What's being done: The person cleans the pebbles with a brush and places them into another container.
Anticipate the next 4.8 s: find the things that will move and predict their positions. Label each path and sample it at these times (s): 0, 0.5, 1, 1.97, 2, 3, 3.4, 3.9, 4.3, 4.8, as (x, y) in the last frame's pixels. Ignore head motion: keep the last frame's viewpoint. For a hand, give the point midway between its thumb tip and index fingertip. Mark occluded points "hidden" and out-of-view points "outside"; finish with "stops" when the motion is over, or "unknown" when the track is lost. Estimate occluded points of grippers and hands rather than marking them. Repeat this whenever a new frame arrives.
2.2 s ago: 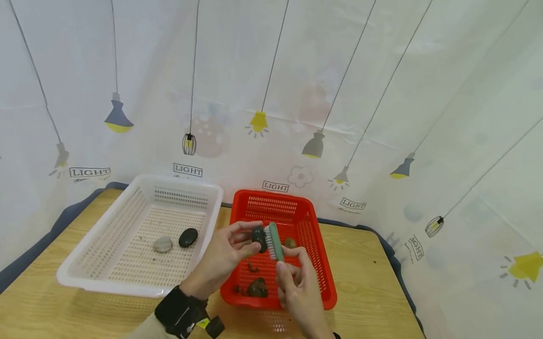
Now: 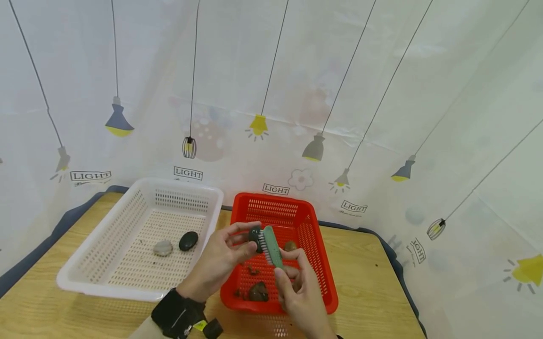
green scrub brush: (273, 252) (276, 251) (278, 250) (276, 251) (276, 251) (283, 248) (287, 247) (286, 248) (283, 249) (280, 250)
dark smooth pebble: (255, 238) (258, 241) (260, 245) (260, 251) (260, 251) (261, 244) (258, 241) (258, 244) (252, 243) (252, 246)
right hand: (277, 254) (278, 255) (280, 254) (276, 255) (277, 254) (284, 251) (288, 251) (287, 251) (285, 251) (283, 253)

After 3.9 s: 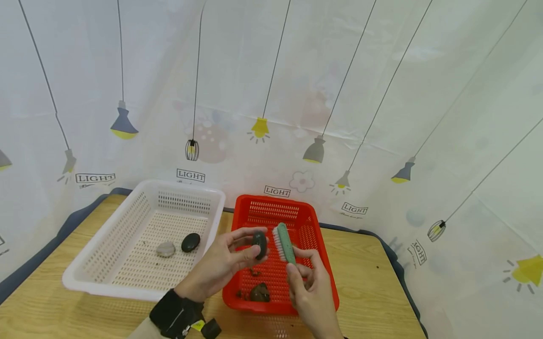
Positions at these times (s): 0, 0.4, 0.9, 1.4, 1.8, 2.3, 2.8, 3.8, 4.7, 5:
green scrub brush: (287, 249) (285, 249) (282, 251) (273, 255) stops
right hand: (288, 251) (286, 252) (284, 253) (276, 257) stops

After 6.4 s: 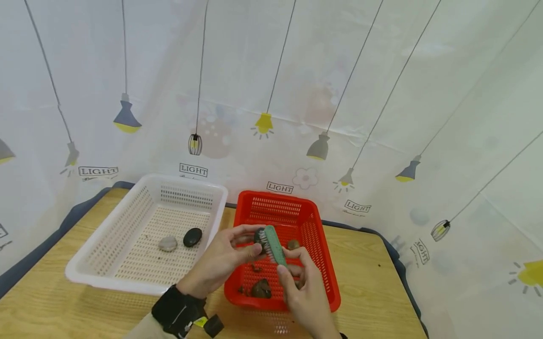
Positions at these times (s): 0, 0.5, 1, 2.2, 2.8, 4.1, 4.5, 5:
green scrub brush: (275, 250) (278, 250) (280, 248) (284, 247) (295, 252) (301, 248) (307, 247) (309, 248)
dark smooth pebble: (259, 242) (262, 243) (266, 248) (265, 246) (244, 240) (189, 231) (195, 243) (195, 251)
left hand: (267, 234) (269, 235) (272, 239) (269, 238) (251, 233) (202, 230) (203, 248) (199, 256)
right hand: (278, 255) (280, 255) (280, 253) (285, 250) (296, 253) (303, 250) (309, 250) (310, 251)

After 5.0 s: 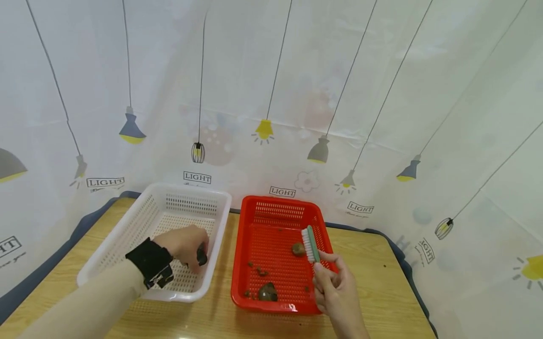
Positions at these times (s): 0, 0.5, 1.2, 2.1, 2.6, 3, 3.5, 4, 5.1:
green scrub brush: (312, 250) (312, 249) (312, 243) (324, 239) (328, 239) (330, 239) (332, 239) (332, 238) (300, 249)
dark smooth pebble: (201, 256) (193, 266) stops
muddy olive-brown pebble: (267, 292) (267, 292) (267, 292) (267, 292) hidden hidden hidden (288, 261) (284, 248)
left hand: (205, 261) (206, 251) (270, 254) (278, 277) unknown
right hand: (314, 253) (313, 253) (313, 246) (325, 244) (329, 244) (330, 244) (333, 243) (333, 243) (301, 252)

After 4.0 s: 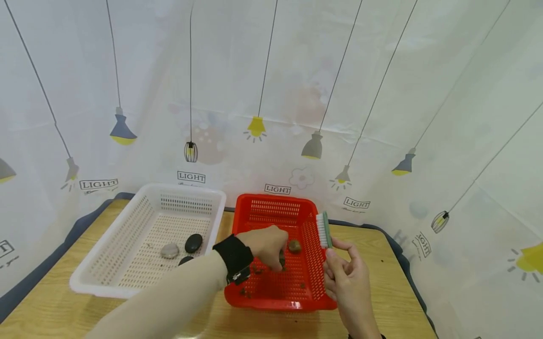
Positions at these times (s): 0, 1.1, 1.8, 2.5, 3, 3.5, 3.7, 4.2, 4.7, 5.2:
green scrub brush: (326, 235) (294, 246) (288, 248) (284, 249) (283, 250) (284, 249) (279, 252) (281, 251) (273, 256) (272, 255)
muddy olive-brown pebble: (282, 259) (276, 246) (272, 250) (266, 247) (262, 245) (265, 247) (260, 244) (259, 240) (256, 237) (254, 238)
left hand: (279, 261) (280, 238) (277, 240) (271, 235) (268, 234) (270, 237) (266, 232) stops
right hand: (326, 240) (295, 250) (290, 251) (285, 252) (282, 253) (284, 252) (280, 255) (281, 255) (277, 258) (276, 258)

